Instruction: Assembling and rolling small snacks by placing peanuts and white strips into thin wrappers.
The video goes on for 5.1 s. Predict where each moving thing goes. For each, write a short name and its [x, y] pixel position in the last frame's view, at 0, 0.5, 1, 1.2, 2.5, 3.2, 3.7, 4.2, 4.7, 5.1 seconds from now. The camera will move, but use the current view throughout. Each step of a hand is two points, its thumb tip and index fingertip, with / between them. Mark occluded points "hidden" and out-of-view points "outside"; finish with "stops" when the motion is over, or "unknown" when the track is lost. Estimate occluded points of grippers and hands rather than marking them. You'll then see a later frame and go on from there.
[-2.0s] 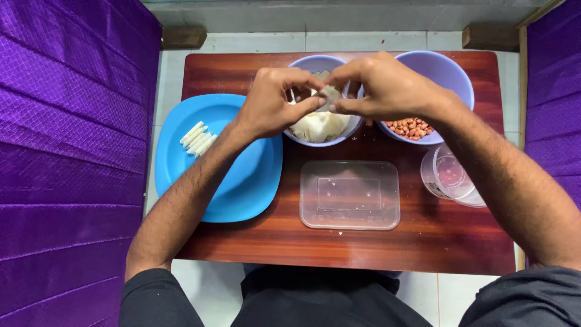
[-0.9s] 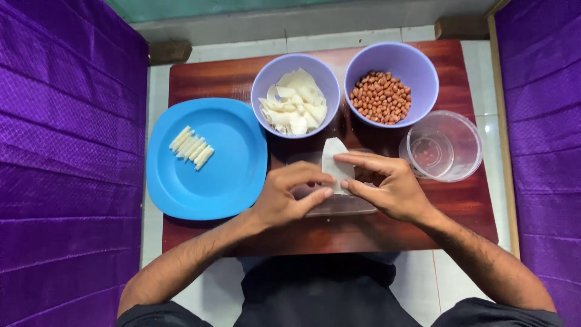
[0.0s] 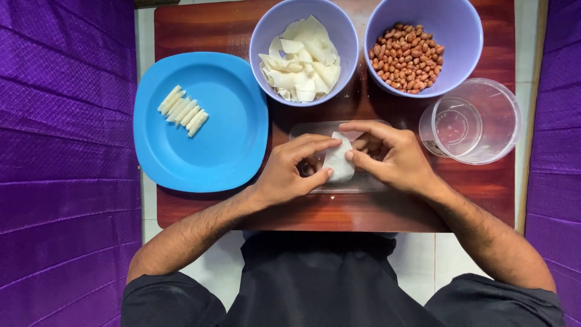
thin white wrapper: [340, 158] [338, 163] [340, 156] [344, 148] [338, 151] [341, 148] [345, 148] [342, 144] stops
left hand: [332, 169]/[340, 141] [337, 174]/[343, 148] [331, 175]/[341, 160] [327, 171]/[336, 169] [313, 155]/[306, 149] [323, 159]/[322, 152] [323, 160]/[322, 150] [326, 158]/[323, 154] [319, 154]/[316, 150] [316, 151]/[320, 143]
right hand: [348, 155]/[341, 124] [346, 165]/[341, 121] [356, 155]/[340, 153] [357, 156]/[351, 143] [359, 156]/[363, 152] [357, 158]/[362, 158] [363, 155]/[364, 155] [359, 152]/[365, 148] [365, 145]/[373, 112] [356, 146]/[355, 124]

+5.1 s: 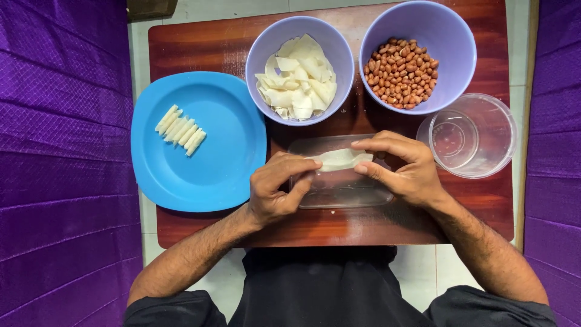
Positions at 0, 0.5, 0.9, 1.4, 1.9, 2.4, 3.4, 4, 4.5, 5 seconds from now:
thin white wrapper: [340, 160] [333, 165] [334, 170] [339, 169] [333, 171] [334, 165] [337, 164] [331, 166] [338, 170] [341, 169]
left hand: [315, 172]/[318, 165] [315, 175]/[305, 178] [312, 179]/[301, 184] [320, 176]/[313, 182] [322, 180]/[311, 161] [318, 173]/[309, 158] [318, 172]/[311, 156] [325, 183]/[311, 153] [327, 176]/[322, 160] [324, 178]/[321, 170]
right hand: [355, 166]/[353, 143] [350, 177]/[348, 144] [358, 179]/[353, 171] [357, 174]/[362, 167] [356, 173]/[361, 152] [360, 168]/[366, 151] [365, 165]/[369, 147] [366, 165]/[369, 146] [359, 169]/[361, 153] [352, 175]/[349, 150]

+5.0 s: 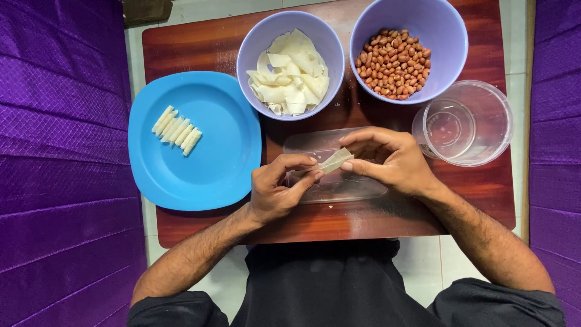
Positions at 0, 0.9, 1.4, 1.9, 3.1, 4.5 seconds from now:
thin white wrapper: [333, 162] [340, 158] [336, 166] [342, 181] [322, 171] [335, 163]
left hand: [317, 171]/[313, 163] [326, 171]/[329, 163] [321, 170]/[327, 160] [321, 162]/[333, 157] [327, 168]/[329, 133] [332, 181]/[335, 152]
right hand: [345, 167]/[341, 142] [356, 153]/[355, 133] [356, 154]/[361, 149] [370, 215]/[367, 209] [339, 159]/[336, 118] [344, 154]/[330, 114]

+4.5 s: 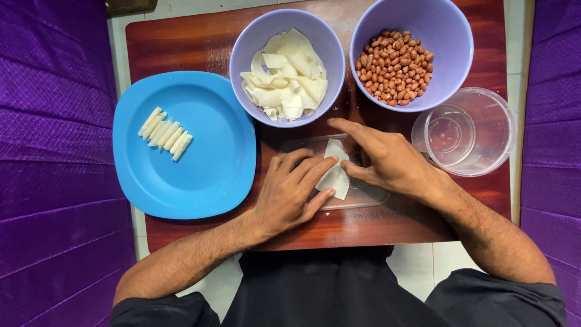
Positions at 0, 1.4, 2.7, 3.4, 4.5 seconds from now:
left hand: [332, 190]/[336, 160] [339, 189]/[341, 158] [341, 188]/[341, 162] [344, 189]/[340, 161] [331, 188]/[331, 175]
right hand: [345, 162]/[330, 121] [339, 141]/[327, 119] [338, 148]/[326, 138] [335, 148]/[323, 139] [336, 156]/[335, 155]

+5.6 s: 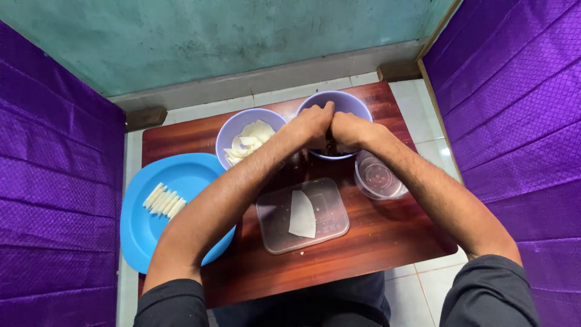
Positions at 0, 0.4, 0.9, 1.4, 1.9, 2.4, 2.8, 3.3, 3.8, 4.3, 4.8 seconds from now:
pinch of reddish peanuts: hidden hidden hidden [343, 122] [346, 122] [336, 122] [332, 125] hidden hidden hidden hidden
left hand: [325, 145]/[327, 116] [319, 131]/[326, 112] [326, 129]/[330, 103] [316, 131]/[326, 123] [327, 145]/[327, 135] [320, 123]/[320, 124] [324, 118]/[321, 120] [313, 122]/[316, 116] [318, 126]/[328, 122] [325, 143]/[326, 135] [316, 117]/[330, 118]
right hand: [330, 154]/[329, 136] [342, 136]/[339, 131] [342, 122]/[332, 114] [350, 122]/[340, 124] [351, 123]/[346, 123] [339, 125]/[341, 122] [351, 146]/[333, 138] [346, 127]/[335, 127] [352, 120]/[350, 125] [352, 129]/[345, 127] [352, 134]/[338, 120]

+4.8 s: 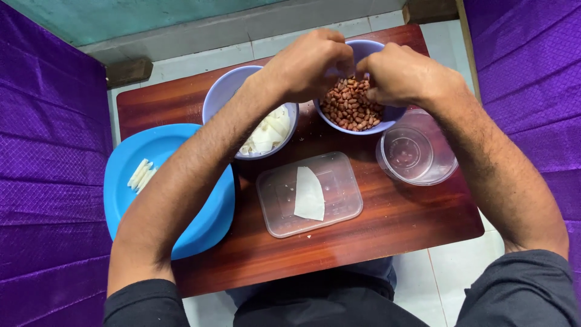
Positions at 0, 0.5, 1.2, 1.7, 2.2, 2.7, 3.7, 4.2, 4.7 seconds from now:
left hand: [328, 75]/[346, 75] [319, 83]/[329, 66] [299, 85]/[301, 72] [292, 78]/[296, 69] [333, 51]/[342, 47] [354, 84]/[359, 78] [319, 103]/[334, 97] [337, 113]/[344, 96] [329, 110]/[347, 88]
right hand: [373, 96]/[356, 76] [365, 101]/[353, 103] [354, 110]/[347, 105] [357, 86]/[355, 86] [357, 81]/[349, 84] [363, 83]/[353, 81] [376, 87]/[364, 82] [372, 89]/[358, 75] [363, 118]/[361, 108]

